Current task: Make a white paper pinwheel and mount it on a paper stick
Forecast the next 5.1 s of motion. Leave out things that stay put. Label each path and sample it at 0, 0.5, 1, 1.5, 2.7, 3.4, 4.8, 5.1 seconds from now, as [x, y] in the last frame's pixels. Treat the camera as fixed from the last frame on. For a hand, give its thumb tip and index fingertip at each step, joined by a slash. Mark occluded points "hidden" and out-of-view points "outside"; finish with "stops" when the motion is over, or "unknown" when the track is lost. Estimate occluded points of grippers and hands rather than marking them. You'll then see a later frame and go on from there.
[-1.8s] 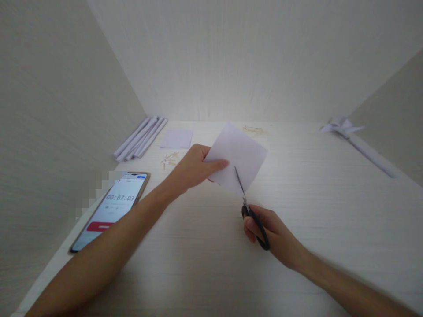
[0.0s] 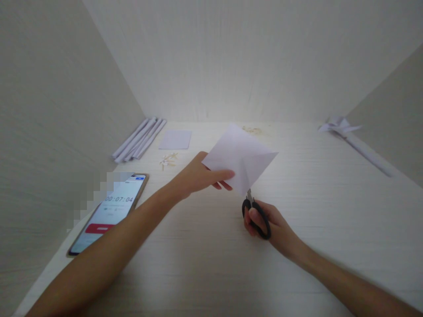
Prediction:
creased white paper square: [240, 158] [219, 134] [224, 141] stops
left hand: [236, 175]/[235, 175] [220, 151]/[219, 145] [225, 156]/[227, 154] [227, 156]/[228, 154] [227, 156]/[228, 154] [226, 157]/[228, 158] stops
right hand: [247, 207]/[250, 224] [245, 212]/[250, 229] [244, 211]/[251, 228] [244, 212]/[252, 230] [244, 212]/[252, 230] [244, 211]/[252, 230] [241, 213]/[253, 229] [241, 214]/[253, 230]

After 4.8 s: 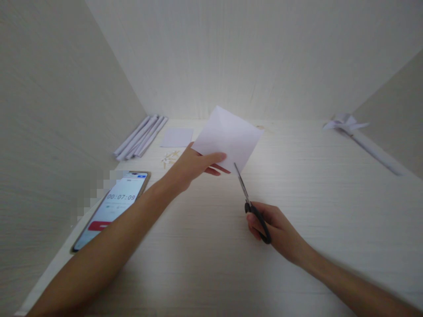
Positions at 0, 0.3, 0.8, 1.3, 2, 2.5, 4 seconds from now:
creased white paper square: [228, 139] [227, 140] [230, 143] [236, 151] stops
left hand: [229, 154]/[230, 156] [228, 155]/[230, 156] [231, 158]/[232, 156] [237, 166]/[237, 165] [237, 166]/[236, 165] [236, 167]/[236, 164] [236, 165]/[234, 161]

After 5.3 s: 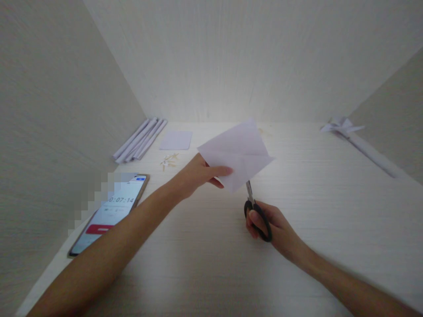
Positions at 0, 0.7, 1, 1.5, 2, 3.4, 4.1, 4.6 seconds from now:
creased white paper square: [237, 154] [221, 139] [223, 139] stops
left hand: [234, 170]/[234, 158] [227, 154]/[225, 146] [229, 155]/[226, 150] [229, 155]/[226, 145] stops
right hand: [248, 210]/[252, 226] [241, 216]/[250, 231] stops

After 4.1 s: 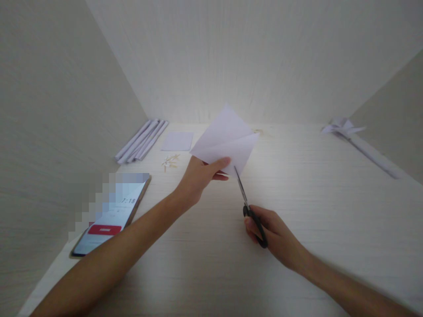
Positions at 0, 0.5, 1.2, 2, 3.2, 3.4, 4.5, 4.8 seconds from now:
creased white paper square: [226, 141] [225, 142] [233, 152] [234, 151] [237, 153] stops
left hand: [232, 158]/[227, 146] [232, 158]/[228, 147] [238, 165]/[234, 154] [240, 166]/[234, 154] [241, 169]/[238, 161] [241, 172]/[238, 164] stops

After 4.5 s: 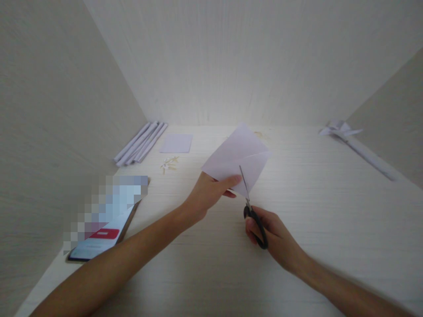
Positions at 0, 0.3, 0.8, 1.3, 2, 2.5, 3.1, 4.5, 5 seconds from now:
creased white paper square: [238, 158] [238, 158] [239, 159] [239, 160] [241, 159] [248, 160] [225, 147] stops
left hand: [243, 176]/[239, 170] [244, 176]/[239, 169] [244, 176]/[239, 169] [244, 177]/[241, 170] [228, 157]/[224, 161] [242, 178]/[240, 178] [231, 163]/[232, 160] stops

